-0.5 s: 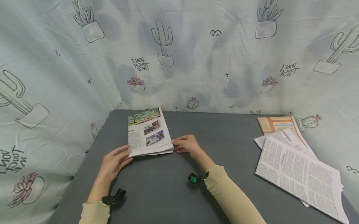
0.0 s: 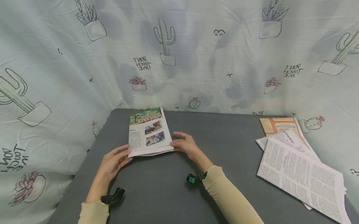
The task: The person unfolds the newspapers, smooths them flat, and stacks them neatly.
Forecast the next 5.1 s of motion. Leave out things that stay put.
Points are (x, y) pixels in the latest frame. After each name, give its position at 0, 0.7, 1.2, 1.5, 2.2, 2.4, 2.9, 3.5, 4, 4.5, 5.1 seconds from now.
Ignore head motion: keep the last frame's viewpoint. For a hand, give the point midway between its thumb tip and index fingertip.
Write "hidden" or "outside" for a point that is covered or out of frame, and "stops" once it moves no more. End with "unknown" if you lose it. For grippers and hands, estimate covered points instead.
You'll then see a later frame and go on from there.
newspaper with colour photos: (149, 131) (150, 133) (156, 136) (158, 137) (185, 151) (193, 154) (198, 156) (200, 158) (201, 156) (196, 157) (196, 156)
left hand: (128, 149) (128, 151) (132, 152) (132, 153) (159, 168) (169, 172) (173, 174) (175, 175) (193, 173) (209, 184) (209, 186)
right hand: (169, 139) (168, 143) (173, 149) (174, 152) (203, 167) (213, 172) (218, 179) (221, 179) (222, 174) (212, 180) (208, 178)

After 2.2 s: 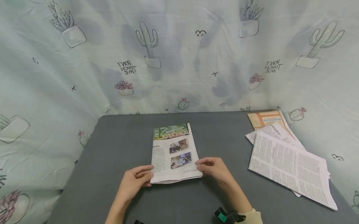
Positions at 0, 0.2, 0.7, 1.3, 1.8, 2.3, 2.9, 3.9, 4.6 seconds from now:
newspaper with colour photos: (174, 152) (184, 155) (188, 157) (190, 158) (191, 156) (187, 157) stops
left hand: (151, 171) (161, 175) (165, 177) (167, 177) (185, 174) (201, 184) (201, 185) (200, 181) (199, 181)
right hand: (195, 167) (205, 171) (210, 177) (213, 177) (214, 172) (204, 179) (201, 177) stops

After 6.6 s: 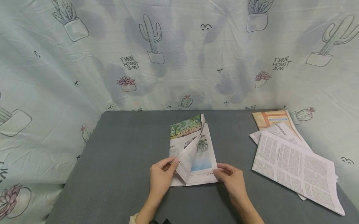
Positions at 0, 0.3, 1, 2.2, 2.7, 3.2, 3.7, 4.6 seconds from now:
left hand: (176, 161) (168, 157) (143, 157) (135, 167) (138, 170) (138, 170) (140, 171) (137, 169)
right hand: (213, 170) (220, 166) (236, 161) (232, 165) (232, 167) (232, 167) (232, 170) (231, 170)

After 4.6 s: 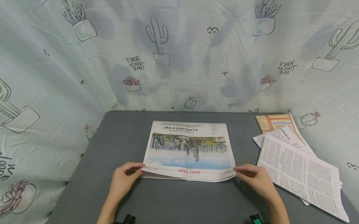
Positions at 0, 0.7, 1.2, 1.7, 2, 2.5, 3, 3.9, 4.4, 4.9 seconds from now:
newspaper with colour photos: (189, 150) (189, 150) (189, 150) (189, 150) (189, 150) (189, 152) (190, 152) (189, 151) (190, 143) (190, 142)
left hand: (141, 169) (142, 168) (142, 168) (141, 167) (140, 167) (141, 168) (139, 160) (135, 136) (144, 121) (149, 124)
right hand: (234, 173) (234, 176) (234, 177) (237, 170) (238, 168) (241, 167) (245, 159) (241, 137) (239, 115) (236, 116)

